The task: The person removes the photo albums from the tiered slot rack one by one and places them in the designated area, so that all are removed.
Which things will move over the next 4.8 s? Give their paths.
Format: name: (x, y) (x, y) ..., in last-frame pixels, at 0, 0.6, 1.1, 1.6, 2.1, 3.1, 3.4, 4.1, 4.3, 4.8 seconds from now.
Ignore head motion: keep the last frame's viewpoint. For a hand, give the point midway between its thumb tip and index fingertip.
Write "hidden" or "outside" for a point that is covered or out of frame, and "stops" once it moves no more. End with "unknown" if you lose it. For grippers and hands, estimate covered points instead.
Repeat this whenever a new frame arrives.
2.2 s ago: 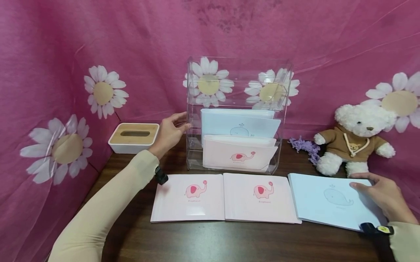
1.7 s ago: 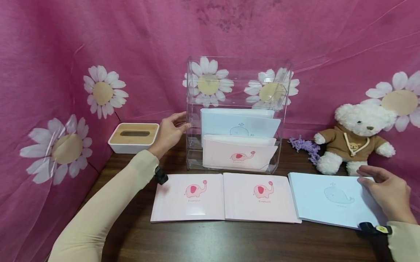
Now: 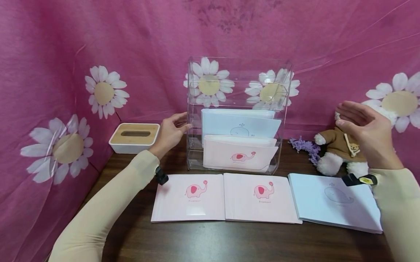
light blue whale photo album: (239, 130) (239, 130) (239, 130) (239, 130) (236, 130) (233, 130) (232, 129) (235, 128) (236, 126) (238, 121)
right hand: (348, 113) (314, 100) (286, 103) (270, 108) (258, 113) (255, 114) (255, 113) (258, 110) (260, 107) (264, 101)

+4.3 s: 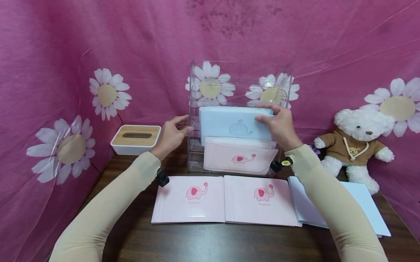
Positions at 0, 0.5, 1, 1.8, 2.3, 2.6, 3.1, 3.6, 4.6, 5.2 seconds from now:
light blue whale photo album: (236, 128) (238, 124) (242, 116) (245, 109) (246, 114) (245, 121) (239, 139) (232, 157) (220, 199) (218, 219)
right hand: (260, 110) (264, 104) (269, 98) (278, 92) (281, 98) (280, 105) (275, 124) (267, 140) (251, 177) (247, 195)

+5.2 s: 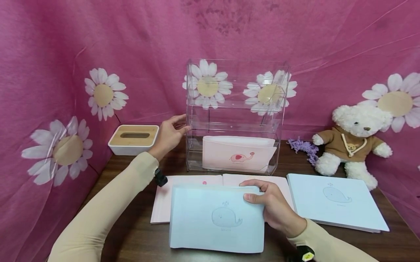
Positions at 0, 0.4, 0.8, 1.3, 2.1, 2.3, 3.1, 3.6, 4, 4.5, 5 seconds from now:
light blue whale photo album: (217, 218) (217, 227) (219, 233) (217, 239) stops
right hand: (245, 194) (243, 202) (244, 208) (238, 216) (239, 215) (240, 202) (258, 134) (265, 130) (264, 134) (262, 140) (255, 145)

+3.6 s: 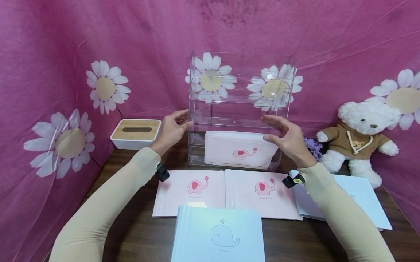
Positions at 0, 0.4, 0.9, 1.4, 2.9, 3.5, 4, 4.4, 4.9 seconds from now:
pink elephant photo album: (240, 151) (240, 151) (239, 151) (236, 153) (238, 145) (246, 137) (252, 137) (258, 141) (265, 154)
right hand: (269, 126) (268, 131) (266, 136) (258, 142) (262, 133) (273, 125) (282, 123) (290, 127) (298, 140)

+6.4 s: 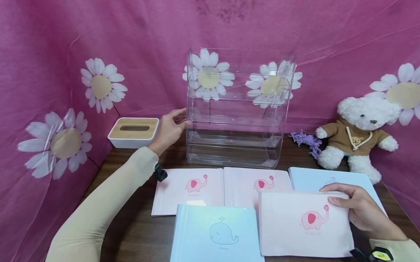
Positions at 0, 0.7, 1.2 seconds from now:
pink elephant photo album: (305, 222) (308, 237) hidden
right hand: (332, 197) (328, 210) unknown

